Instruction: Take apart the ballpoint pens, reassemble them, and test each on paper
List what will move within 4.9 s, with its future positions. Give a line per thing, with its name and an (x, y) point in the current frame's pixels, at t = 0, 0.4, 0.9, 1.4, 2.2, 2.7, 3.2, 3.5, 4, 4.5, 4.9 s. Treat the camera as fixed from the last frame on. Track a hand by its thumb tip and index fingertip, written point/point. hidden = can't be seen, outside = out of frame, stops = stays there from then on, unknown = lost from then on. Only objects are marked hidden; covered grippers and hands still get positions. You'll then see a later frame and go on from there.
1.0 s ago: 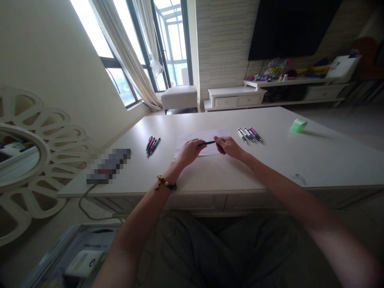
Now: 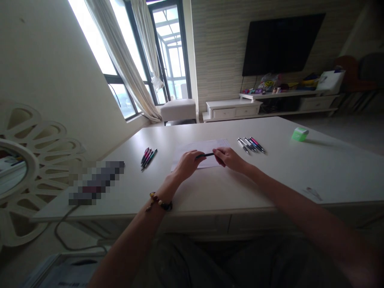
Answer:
green ballpoint pen: (208, 155) (208, 156) (207, 151) (208, 152) (252, 137) (241, 142) (243, 143) (241, 144) (245, 142) (243, 139) (244, 136)
white sheet of paper: (203, 154) (203, 154) (203, 154) (203, 154) (214, 164) (218, 172) (217, 172) (217, 172) (217, 172) (213, 167) (207, 159)
left hand: (206, 158)/(207, 157) (207, 159)/(207, 158) (203, 155)/(203, 151) (206, 155)/(205, 151) (202, 164)/(201, 156) (205, 167)/(203, 159) (205, 167)/(203, 160) (204, 167)/(203, 160) (206, 169)/(204, 160) (205, 167)/(202, 158) (202, 166)/(200, 157)
right hand: (214, 150)/(219, 162) (213, 150)/(219, 162) (216, 146)/(220, 157) (214, 153)/(213, 149) (265, 122)/(259, 138) (237, 135)/(231, 145) (233, 149)/(231, 153) (233, 150)/(232, 154) (234, 149)/(232, 152) (236, 141)/(232, 145) (240, 135)/(237, 140)

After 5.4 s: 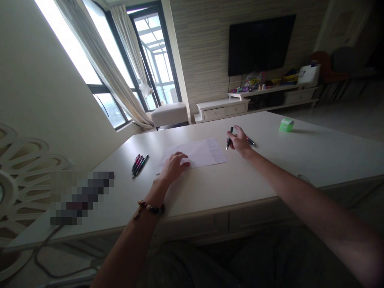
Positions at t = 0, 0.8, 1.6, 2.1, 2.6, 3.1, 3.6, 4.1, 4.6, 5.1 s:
green ballpoint pen: (229, 138) (244, 131) (234, 141) stops
green pen barrel: (143, 165) (143, 165) (145, 160) (156, 142) (186, 158) (193, 160) (192, 159) (192, 161) (193, 156) (193, 156)
left hand: (189, 163)/(189, 159) (188, 162)/(192, 161) (143, 166)/(142, 164) (161, 148)/(160, 149) (196, 161)/(195, 159) (192, 160)/(195, 164) (191, 159)/(193, 161) (190, 163)/(193, 168) (193, 157)/(195, 157) (190, 158)/(193, 160)
right hand: (227, 132)/(232, 127) (243, 134)/(243, 131) (240, 137)/(239, 136) (225, 135)/(223, 137) (201, 156)/(200, 165) (201, 157)/(204, 166) (198, 159)/(199, 165) (196, 164)/(198, 168) (201, 154)/(203, 163) (199, 160)/(199, 160)

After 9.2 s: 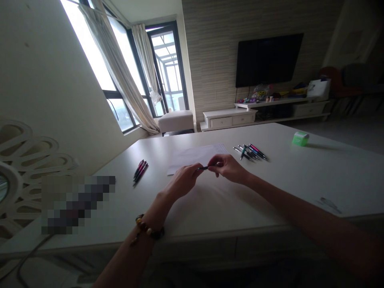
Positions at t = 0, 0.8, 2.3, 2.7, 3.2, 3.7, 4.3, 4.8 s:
green pen barrel: (200, 169) (195, 168) (197, 170) (195, 170) (196, 170) (194, 169) (199, 180) (206, 180)
black pen grip section with silver tip: hidden (217, 150) (211, 178) stops
thin pen ink refill: hidden (205, 160) (207, 164) (206, 162) (207, 163) (217, 154) (219, 180) (219, 180)
left hand: (203, 170)/(204, 172) (201, 166)/(203, 170) (203, 169)/(204, 175) (201, 168)/(202, 174) (201, 169)/(203, 175) (201, 166)/(204, 168) (202, 169)/(202, 165) (178, 153)/(181, 153)
right hand: (208, 168)/(209, 168) (220, 150)/(219, 144) (211, 162)/(212, 164) (218, 151)/(220, 156) (214, 168)/(213, 169) (222, 148)/(222, 150) (219, 163)/(220, 165) (232, 145)/(231, 149)

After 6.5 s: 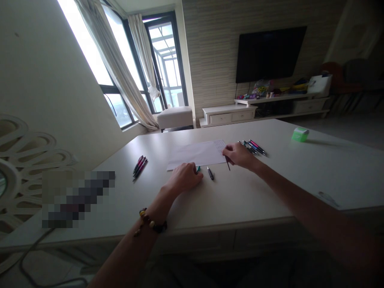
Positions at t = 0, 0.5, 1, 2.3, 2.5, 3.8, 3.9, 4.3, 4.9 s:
green pen barrel: (197, 170) (200, 170) (202, 161) (196, 162) (192, 159) (191, 160) (191, 160) (193, 164) (194, 164)
thin pen ink refill: (227, 161) (225, 154) (217, 149) (206, 155) (198, 144) (201, 154) (202, 154) (203, 160) (204, 160)
left hand: (199, 174)/(196, 175) (198, 174)/(197, 173) (202, 164)/(201, 165) (206, 159)/(204, 167) (197, 151)/(200, 157) (196, 158)/(198, 162) (196, 158)/(198, 163) (198, 162)/(199, 166) (199, 162)/(200, 167)
right hand: (222, 153)/(225, 158) (222, 142)/(223, 148) (226, 135)/(227, 139) (208, 163)/(205, 159) (213, 172)/(210, 167) (207, 166)/(207, 166) (211, 165)/(210, 165) (214, 156)/(212, 154) (214, 158)/(209, 154)

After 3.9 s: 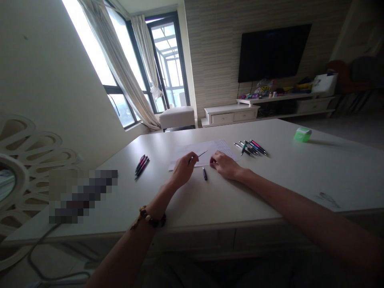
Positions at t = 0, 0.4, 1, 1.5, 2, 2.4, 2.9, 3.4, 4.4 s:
black pen grip section with silver tip: (205, 174) (205, 174) (205, 174) (205, 174) (217, 164) (215, 152) (209, 153) (204, 159) (214, 157)
left hand: (197, 158)/(199, 163) (198, 162)/(200, 165) (199, 162)/(201, 167) (197, 157)/(199, 162) (197, 158)/(199, 163) (198, 160)/(200, 164) (200, 160)/(201, 165) (203, 164)/(202, 167) (201, 164)/(201, 166)
right hand: (211, 165)/(211, 165) (215, 155)/(212, 154) (215, 158)/(209, 154) (204, 173)/(202, 163) (212, 170)/(218, 169) (220, 148)/(220, 150) (215, 148)/(215, 149) (210, 157)/(212, 163) (207, 159)/(212, 169)

